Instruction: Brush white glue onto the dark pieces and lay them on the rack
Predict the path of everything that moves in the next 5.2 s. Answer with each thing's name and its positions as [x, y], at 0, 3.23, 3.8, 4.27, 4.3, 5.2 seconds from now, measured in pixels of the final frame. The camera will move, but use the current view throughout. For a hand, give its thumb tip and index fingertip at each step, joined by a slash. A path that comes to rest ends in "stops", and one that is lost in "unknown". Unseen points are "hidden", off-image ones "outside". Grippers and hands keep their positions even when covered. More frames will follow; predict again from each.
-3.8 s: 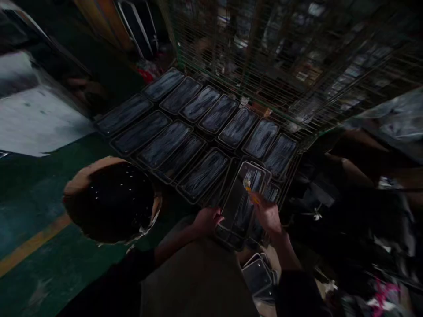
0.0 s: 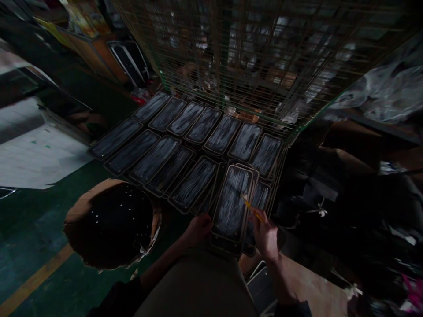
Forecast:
yellow-handled glue brush: [252, 209] hidden outside outside outside hidden
dark rectangular panel with tan edging: [233, 202] [176, 171] stops
left hand: [213, 224]/[210, 226] [209, 236]/[204, 229] [215, 245]/[209, 239] [214, 256]/[206, 246] [214, 256]/[206, 246] [219, 256]/[209, 247]

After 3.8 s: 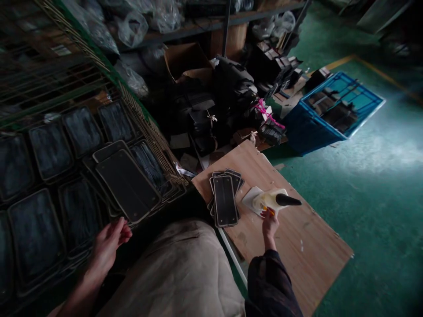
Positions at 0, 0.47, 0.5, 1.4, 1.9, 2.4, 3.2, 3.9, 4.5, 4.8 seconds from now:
yellow-handled glue brush: [268, 210] [262, 210] [262, 210] hidden hidden [171, 171] [94, 158] [99, 199] [94, 194] [93, 214]
left hand: [127, 221]/[126, 224] [126, 227]/[126, 230] [127, 227]/[126, 230] [128, 222]/[127, 227] [127, 213]/[126, 223] [103, 218]/[110, 226] [102, 222]/[107, 227] [101, 222]/[106, 227] [101, 223]/[108, 227] [103, 226]/[106, 229]

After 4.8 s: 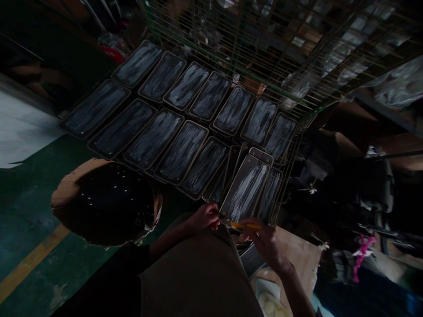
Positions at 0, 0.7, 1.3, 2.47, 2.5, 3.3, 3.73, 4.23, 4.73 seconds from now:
yellow-handled glue brush: [243, 225] [255, 180] [273, 166] [250, 236] [253, 236] [274, 243] [276, 218] [270, 209] [280, 180]
dark rectangular panel with tan edging: [245, 191] [244, 193] [246, 192] [245, 191] [245, 192] [245, 193] [222, 174] [209, 163] [210, 165]
left hand: [221, 217]/[217, 216] [222, 217]/[217, 216] [223, 216]/[217, 215] [224, 217]/[219, 216] [223, 217]/[219, 216] [225, 216]/[222, 212] [196, 188]/[201, 183] [190, 186]/[188, 183] unknown
right hand: [246, 228]/[240, 225] [263, 178]/[261, 178] [279, 169]/[276, 168] [255, 243]/[253, 235] [259, 242]/[256, 235] [277, 251]/[275, 243] [278, 233]/[276, 225] [267, 222]/[268, 212] [281, 189]/[278, 183]

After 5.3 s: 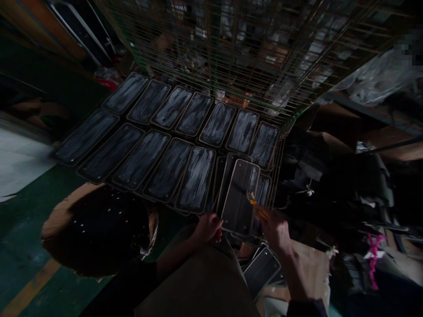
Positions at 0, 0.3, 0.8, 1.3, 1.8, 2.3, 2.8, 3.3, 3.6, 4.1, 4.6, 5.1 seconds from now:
yellow-handled glue brush: [257, 207] [254, 237] [266, 176] [239, 234] [252, 194] [256, 171] [247, 199] [260, 208] [253, 237] [253, 247] [267, 211] [266, 206]
right hand: [259, 213]/[254, 207] [256, 240]/[250, 236] [264, 178]/[260, 175] [243, 239]/[236, 233] [257, 195]/[255, 195] [263, 169]/[260, 169] [254, 201]/[250, 198] [262, 212]/[260, 208] [254, 242]/[252, 236] [256, 251]/[255, 248] [271, 211]/[268, 210] [269, 205]/[265, 206]

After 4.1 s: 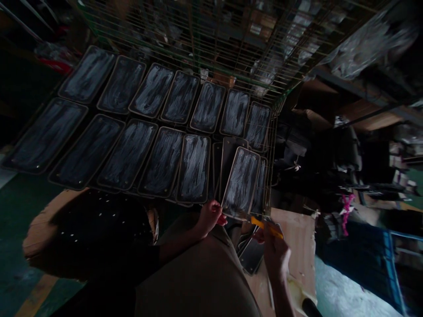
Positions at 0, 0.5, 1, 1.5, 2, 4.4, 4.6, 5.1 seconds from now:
yellow-handled glue brush: [260, 224] [270, 189] [269, 185] [263, 158] [261, 160] hidden [318, 189] [267, 183]
dark rectangular panel with tan edging: [241, 182] [239, 185] [237, 185] [237, 188] [237, 189] [264, 121] stops
stack of dark studded panels: hidden hidden hidden hidden hidden [262, 175] [262, 175] [240, 169]
left hand: [225, 206]/[220, 208] [225, 206]/[221, 206] [227, 207]/[221, 208] [229, 210]/[223, 211] [228, 210]/[223, 210] [265, 137]/[258, 136] [245, 159]/[240, 153] [226, 181]/[222, 168]
right hand: [264, 227]/[261, 225] [274, 190]/[270, 189] [272, 184]/[267, 186] [270, 158]/[264, 159] [266, 164]/[262, 162] unknown

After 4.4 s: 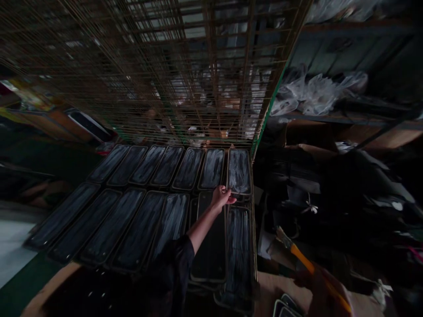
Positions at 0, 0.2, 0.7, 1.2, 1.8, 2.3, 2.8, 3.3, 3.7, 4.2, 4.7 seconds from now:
yellow-handled glue brush: hidden [287, 253] [238, 245] [240, 249] outside outside outside outside outside outside outside
stack of dark studded panels: [210, 244] [210, 244] [201, 231] [203, 233] outside outside outside stops
left hand: [231, 190]/[227, 188] [209, 218]/[207, 210] [194, 245]/[191, 229] unknown

